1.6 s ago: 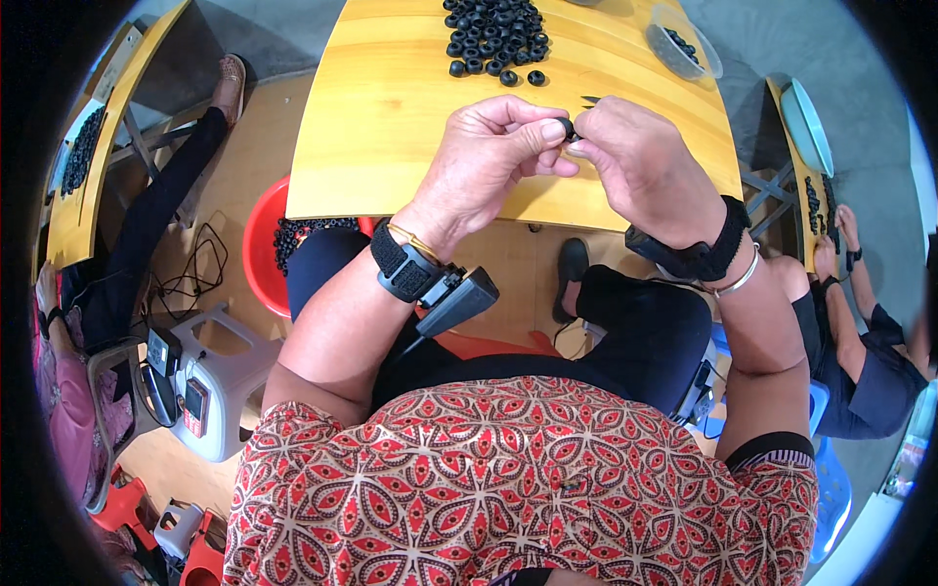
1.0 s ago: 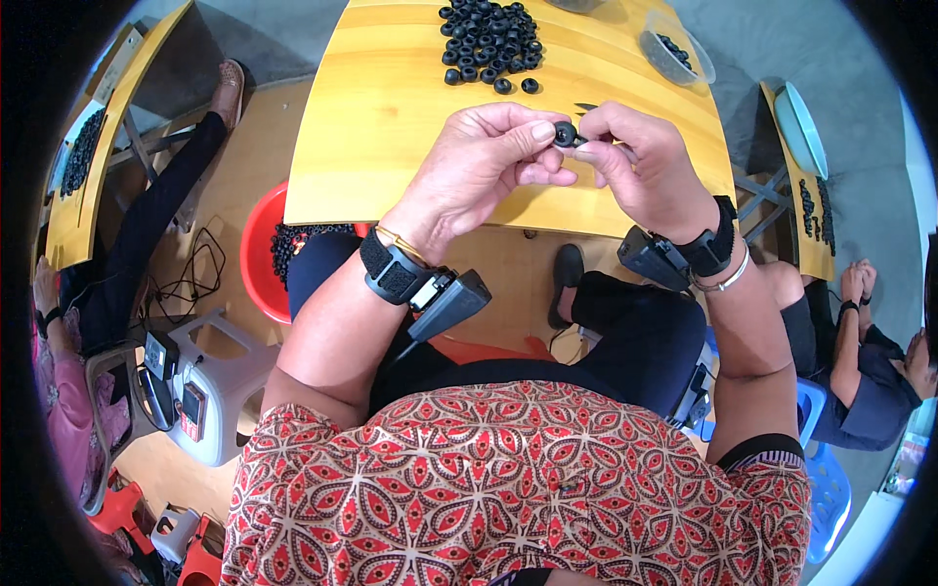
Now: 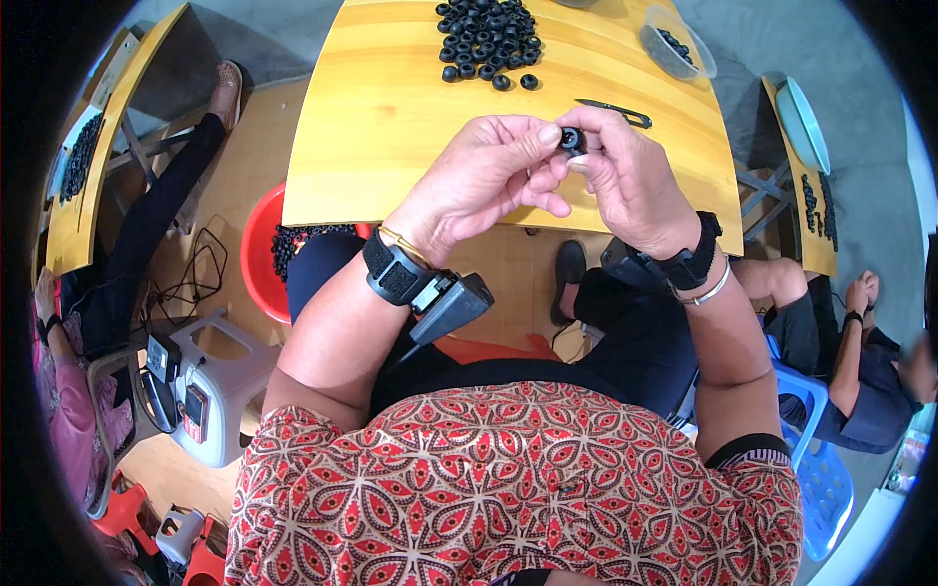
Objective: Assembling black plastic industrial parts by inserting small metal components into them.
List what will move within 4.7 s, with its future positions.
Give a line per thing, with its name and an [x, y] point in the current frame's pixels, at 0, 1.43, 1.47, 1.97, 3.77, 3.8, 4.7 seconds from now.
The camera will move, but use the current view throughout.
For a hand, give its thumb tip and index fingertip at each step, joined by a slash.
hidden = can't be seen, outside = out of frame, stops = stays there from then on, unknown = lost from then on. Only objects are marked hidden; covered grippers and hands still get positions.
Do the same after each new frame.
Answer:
black plastic ball part with plunger: [570, 141] [577, 166] [576, 166] [588, 158] [575, 157] stops
left hand: [553, 128]/[568, 152] [625, 238]/[622, 137] [625, 236]/[621, 136] [582, 137]/[586, 162] [563, 135]/[577, 150] stops
right hand: [573, 160]/[569, 124] [557, 196]/[567, 149] [558, 194]/[567, 146] [576, 171]/[580, 136] [597, 171]/[594, 166] [598, 174]/[593, 168] [589, 165]/[593, 157]

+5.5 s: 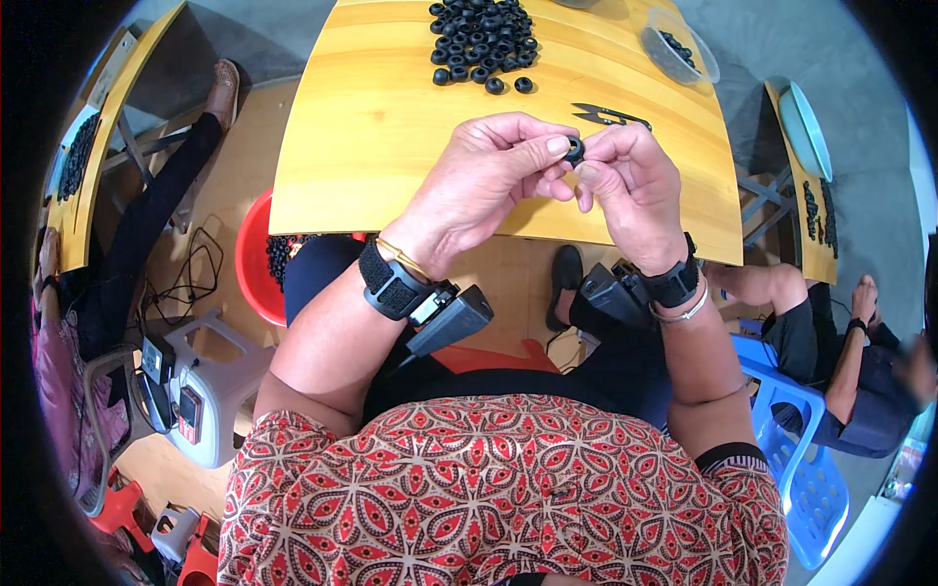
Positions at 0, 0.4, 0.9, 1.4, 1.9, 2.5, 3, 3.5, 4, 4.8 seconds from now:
black plastic ball part with plunger: [573, 149] [574, 154] [565, 160] [584, 145] [572, 181] [582, 152] [565, 121] [572, 129] [661, 107] hidden
left hand: [556, 139]/[574, 136] [559, 141]/[574, 128] [562, 152]/[573, 150] [566, 169]/[568, 118] [620, 254]/[612, 152] [585, 157]/[593, 133] [549, 119]/[567, 113] [556, 130]/[567, 130] [560, 155]/[571, 164] [554, 154]/[574, 165]
right hand: [580, 164]/[592, 156] [576, 172]/[568, 132] [564, 179]/[558, 140] [568, 172]/[572, 125] [555, 205]/[552, 160] [583, 172]/[562, 130] [610, 122]/[591, 107] [588, 132]/[588, 131] [658, 113]/[657, 95] [538, 70]/[522, 50]

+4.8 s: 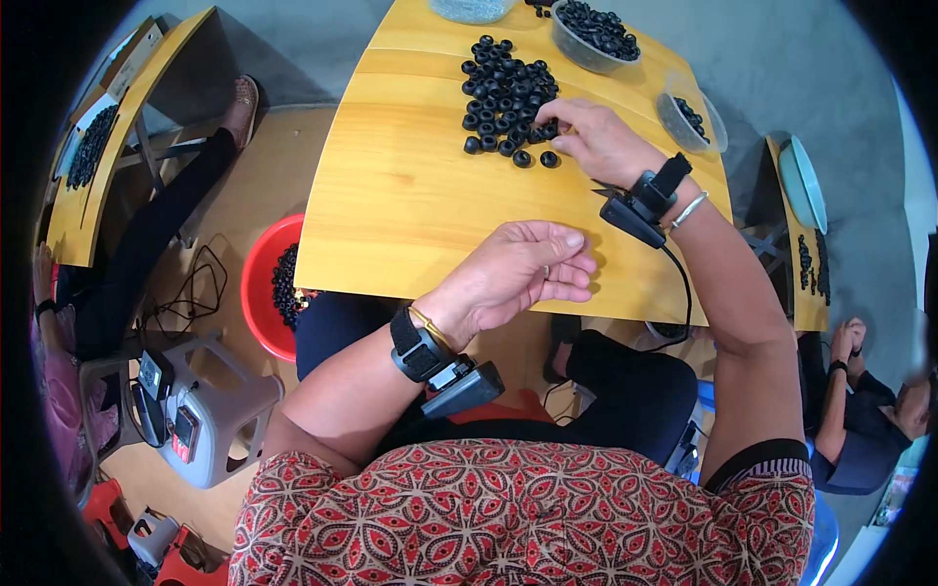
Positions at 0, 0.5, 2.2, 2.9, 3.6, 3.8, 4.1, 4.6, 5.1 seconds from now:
clear tub of metal springs: [472, 7] [472, 7] [474, 2] [480, 10] [492, 13] stops
handful of small metal springs: hidden hidden hidden hidden [584, 52] [608, 79] [605, 127] stops
left hand: [572, 233]/[589, 242] [545, 214]/[561, 215] [463, 197]/[489, 196] [460, 196]/[491, 196] [471, 198]/[496, 198] [474, 194]/[490, 188] [477, 192]/[480, 178] [484, 196]/[491, 189] [523, 193]/[534, 199]
right hand: [559, 139]/[546, 118] [634, 107]/[627, 93] [457, 24]/[479, 26] outside/[477, 5] [560, 7]/[578, 27] [582, 50]/[599, 62] [663, 79]/[628, 82] [694, 229]/[678, 202] [643, 258]/[640, 233]

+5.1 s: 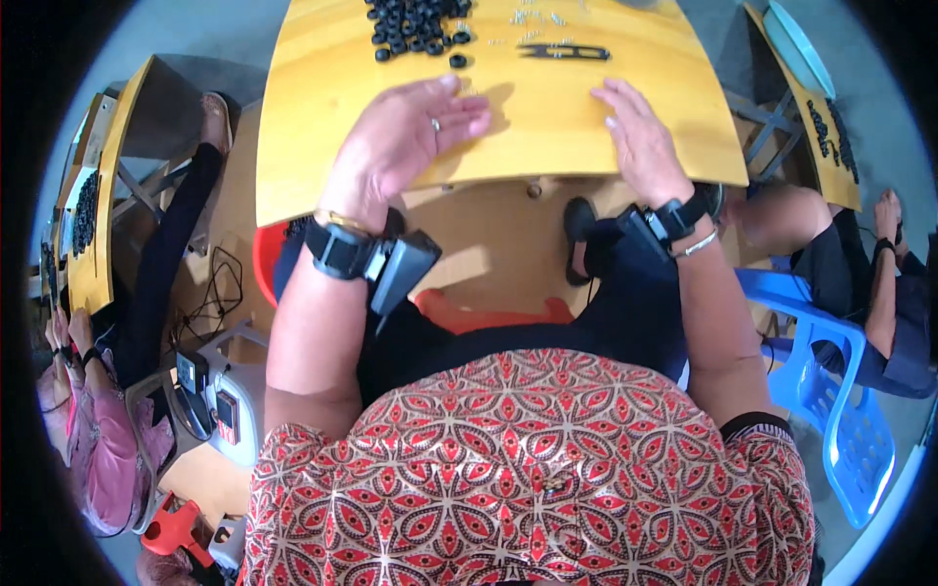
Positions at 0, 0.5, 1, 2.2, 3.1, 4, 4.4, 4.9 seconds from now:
black thread snips: [566, 51] [566, 51] [566, 51] [545, 28] [609, 11] [640, 35] [643, 42] [620, 27]
left hand: [443, 76]/[467, 83] [454, 51]/[480, 55] [412, 127]/[441, 121] [429, 103]/[461, 107] [427, 100]/[460, 104] [429, 100]/[461, 102] [428, 101]/[460, 103] [436, 114]/[461, 104]
right hand: [615, 118]/[602, 92] [573, 98]/[540, 70] [587, 106]/[587, 97] [572, 48]/[583, 43] [629, 31]/[632, 35] [651, 47]/[653, 53] [659, 52]/[664, 53] [481, 72]/[479, 68]

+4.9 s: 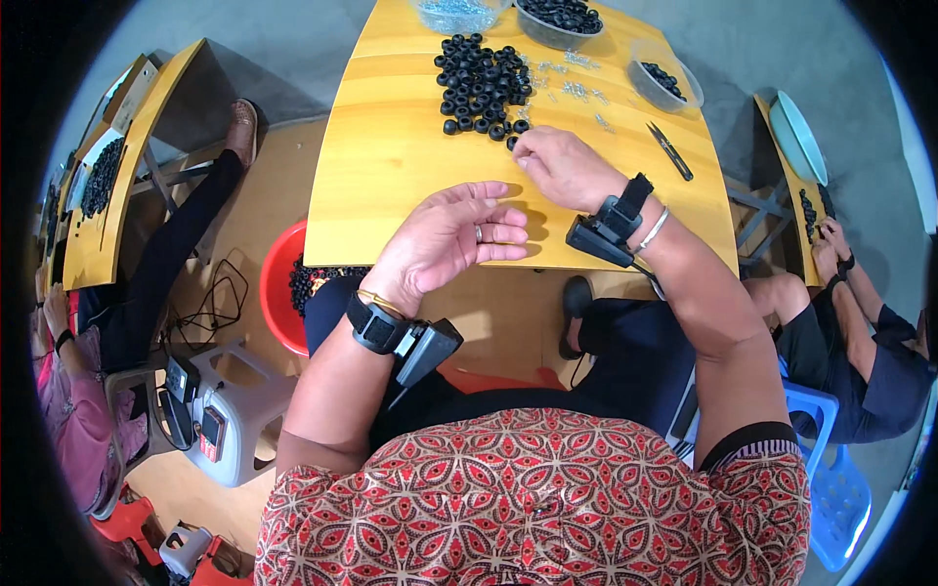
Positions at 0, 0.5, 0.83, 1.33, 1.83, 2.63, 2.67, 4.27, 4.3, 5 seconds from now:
black plastic ball shell: [513, 142] [513, 142] [513, 142] [513, 142] [513, 142] [513, 142] [513, 142] [527, 150] [525, 153] [521, 163]
left hand: [491, 200]/[510, 192] [499, 201]/[508, 189] [524, 183]/[539, 179] [523, 187]/[535, 178] [524, 181]/[541, 176] [527, 183]/[540, 175] [526, 183]/[539, 176] [520, 182]/[540, 183] [519, 179]/[540, 180] [516, 170]/[529, 152]
right hand: [526, 161]/[523, 155] [550, 118]/[541, 114] [523, 118]/[512, 106] [518, 122]/[520, 113] [510, 119]/[510, 113] [504, 107]/[514, 101] [518, 100]/[524, 96] [531, 155]/[525, 143] [533, 160]/[527, 148] [538, 176]/[527, 151]

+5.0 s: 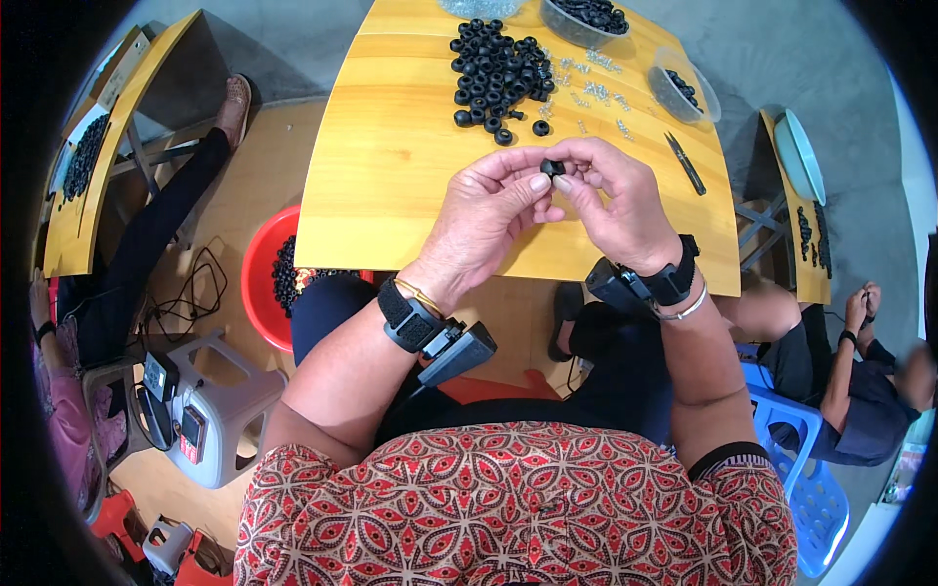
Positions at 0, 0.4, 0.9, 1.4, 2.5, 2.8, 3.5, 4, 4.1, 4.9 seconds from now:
black plastic ball shell: [553, 167] [552, 169] [539, 175] [537, 170] [557, 196] [548, 184] [533, 169] [512, 149] [506, 148] [658, 299]
small black plastic plunger: [516, 114] [516, 114] [516, 114] [516, 114] [516, 114] [516, 114] [516, 114] [556, 148] [566, 156] [663, 263]
small metal spring: [582, 126] [582, 126] [582, 126] [580, 128] [557, 163] [544, 182] [527, 162] [497, 141] [489, 142] hidden
left hand: [541, 173]/[554, 154] [544, 176]/[556, 159] [533, 169]/[539, 178] [530, 168]/[538, 166] [558, 200]/[559, 191] [542, 186]/[553, 183] [526, 173]/[535, 161] [498, 149]/[523, 147] [493, 149]/[518, 147] [630, 271]/[655, 269]
right hand: [563, 181]/[554, 153] [561, 177]/[546, 161] [617, 131]/[616, 128] [586, 130]/[592, 125] [587, 210]/[589, 195] [579, 170]/[582, 165] [543, 104]/[546, 98] [536, 101]/[542, 97] [549, 99]/[555, 103] [672, 275]/[682, 264]

